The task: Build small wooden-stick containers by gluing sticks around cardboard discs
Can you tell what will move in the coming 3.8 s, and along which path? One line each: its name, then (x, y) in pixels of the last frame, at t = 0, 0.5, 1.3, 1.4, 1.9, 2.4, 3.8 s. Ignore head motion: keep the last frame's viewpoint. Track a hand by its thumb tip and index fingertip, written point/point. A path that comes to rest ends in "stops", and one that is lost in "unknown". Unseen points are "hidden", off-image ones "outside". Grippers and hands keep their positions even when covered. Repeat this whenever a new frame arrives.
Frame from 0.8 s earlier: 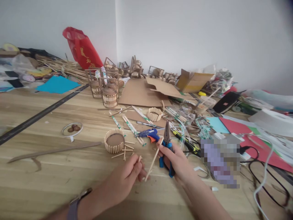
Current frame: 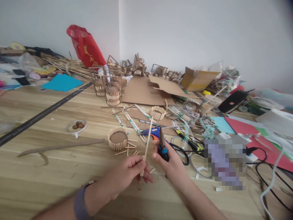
blue-handled pliers: (163, 149) (150, 157) (146, 162) (150, 158) (153, 160) (152, 161) (150, 161)
long wooden stick: (147, 145) (138, 137) (134, 129) (133, 127) (146, 132) (151, 137) (153, 136)
small bunch of short wooden sticks: (143, 165) (138, 156) (137, 155) (135, 151) (138, 156) (140, 159) (140, 158)
left hand: (151, 160)/(148, 172) (146, 153)/(146, 160) (141, 147)/(140, 157) (139, 145)/(139, 154) (143, 154)/(144, 166) (147, 158)/(143, 177) (147, 158)/(144, 172)
right hand: (150, 152)/(151, 144) (142, 167)/(142, 151) (149, 180)/(142, 170) (153, 177)/(147, 168) (159, 177)/(151, 171) (158, 180)/(150, 172) (156, 178)/(152, 173)

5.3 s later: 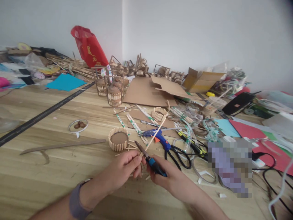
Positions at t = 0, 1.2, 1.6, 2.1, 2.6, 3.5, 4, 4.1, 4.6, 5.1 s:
blue-handled pliers: (151, 161) (148, 157) (150, 157) (159, 156) (149, 164) (145, 164) (155, 156) (158, 159) (157, 163) (155, 165)
long wooden stick: (153, 137) (159, 157) (160, 153) (162, 154) (157, 156) (144, 144) (140, 140) (140, 139) (148, 146) (151, 150)
small bunch of short wooden sticks: (140, 157) hidden hidden (141, 154) hidden hidden (136, 152) (136, 151) (142, 158) (143, 163)
left hand: (146, 155)/(143, 167) (135, 166)/(139, 166) (138, 163)/(141, 168) (144, 153)/(142, 163) (149, 161)/(149, 170) (149, 161)/(149, 160) (145, 150)/(142, 158) (144, 149)/(141, 157) (149, 159)/(147, 167) (151, 164)/(150, 175)
right hand: (153, 178)/(146, 170) (150, 164)/(149, 162) (150, 162)/(149, 159) (154, 161)/(150, 156) (148, 172)/(144, 146) (143, 169)/(143, 145) (151, 164)/(148, 161) (155, 168)/(152, 166) (159, 176)/(155, 176) (156, 180)/(152, 176)

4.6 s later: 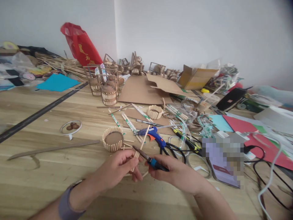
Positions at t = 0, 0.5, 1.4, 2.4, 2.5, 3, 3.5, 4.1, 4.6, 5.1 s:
blue-handled pliers: (152, 161) (149, 163) (148, 162) (149, 160) (153, 157) (147, 156) (146, 157) (151, 156) (157, 158) (154, 159)
long wooden stick: (142, 145) (145, 149) (145, 147) (146, 141) (137, 134) (150, 155) (151, 155) (153, 154) (155, 156) (146, 166)
small bunch of short wooden sticks: (136, 158) (137, 162) (136, 158) (136, 152) (130, 145) hidden hidden hidden (142, 167) (137, 154)
left hand: (143, 158)/(141, 166) (144, 163)/(144, 174) (142, 158)/(139, 169) (140, 151)/(140, 162) (135, 145)/(135, 155) (140, 162)/(142, 169) (132, 166)/(139, 167) (140, 163)/(139, 172) (144, 168)/(132, 178) (143, 153)/(139, 165)
right hand: (153, 174)/(150, 174) (151, 178)/(147, 175) (151, 175)/(146, 173) (151, 173)/(145, 168) (151, 168)/(149, 166) (149, 161)/(145, 157) (148, 163)/(146, 160) (150, 162)/(149, 162) (150, 162)/(150, 165) (148, 164)/(148, 165)

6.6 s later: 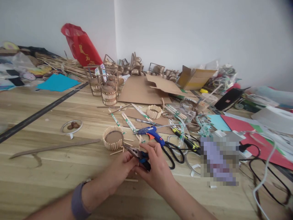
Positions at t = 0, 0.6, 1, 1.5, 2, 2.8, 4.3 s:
blue-handled pliers: (141, 157) (156, 157) (154, 160) (151, 161) (150, 163) (149, 161) (160, 147)
long wooden stick: (140, 147) (137, 145) (141, 149) (143, 151) (145, 154) (145, 152) (145, 149)
small bunch of short wooden sticks: hidden (133, 150) (137, 155) (138, 157) (139, 160) (138, 156) (137, 154)
left hand: (145, 157)/(144, 160) (140, 151)/(140, 157) (144, 155)/(144, 164) (145, 159)/(144, 167) (146, 161)/(145, 170) (142, 157)/(137, 169) (139, 154)/(137, 163)
right hand: (137, 166)/(138, 145) (155, 164)/(154, 165) (154, 171)/(151, 170) (151, 172)/(144, 168) (151, 173)/(147, 170) (148, 171)/(145, 170) (156, 149)/(153, 146)

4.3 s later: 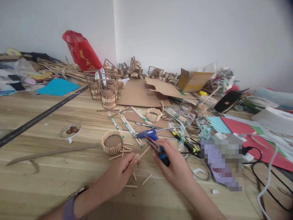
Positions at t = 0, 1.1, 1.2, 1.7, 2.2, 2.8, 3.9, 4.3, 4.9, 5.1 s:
blue-handled pliers: (160, 152) (144, 161) (145, 161) (143, 159) (159, 159) (149, 160) (149, 157) (158, 149) (159, 149) (161, 148)
small bunch of short wooden sticks: (136, 159) hidden hidden hidden (133, 153) (139, 170) (124, 159) stops
short wooden stick: (146, 180) (146, 180) (146, 180) (146, 180) (146, 180) (146, 180) (146, 180) (146, 180) (137, 168) hidden
left hand: (138, 159)/(137, 168) (128, 169)/(135, 169) (128, 169)/(135, 168) (129, 167)/(137, 168) (137, 154)/(132, 167) (145, 171)/(141, 180) (121, 152)/(122, 157) (147, 196)/(149, 207) (132, 168)/(136, 171) (132, 172)/(137, 176)
right hand: (156, 153)/(152, 151) (146, 167)/(146, 166) (146, 167)/(146, 165) (146, 166)/(146, 163) (149, 161)/(154, 167) (143, 176)/(142, 161) (149, 162)/(148, 159) (156, 153)/(156, 150) (156, 151)/(156, 149) (158, 150)/(157, 149)

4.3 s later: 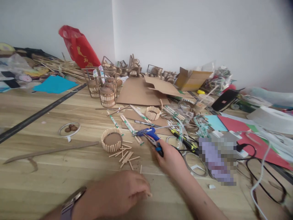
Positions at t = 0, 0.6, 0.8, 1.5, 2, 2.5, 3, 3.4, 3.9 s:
blue-handled pliers: (157, 147) (158, 147) (160, 145) (168, 138) (164, 143) (165, 142) (186, 134) (188, 135) (183, 128)
left hand: (147, 191)/(149, 202) (131, 166)/(135, 168) (132, 169)/(137, 173) (141, 188)/(138, 191) (139, 187)/(137, 190) (139, 186)/(138, 189) (138, 187)/(137, 192) stops
right hand: (155, 150)/(155, 148) (155, 148)/(155, 147) (157, 147)/(156, 146) (168, 142)/(165, 140) (165, 148)/(161, 143) (164, 144)/(161, 141) (183, 137)/(185, 135) (188, 140)/(190, 138) (184, 132)/(187, 130)

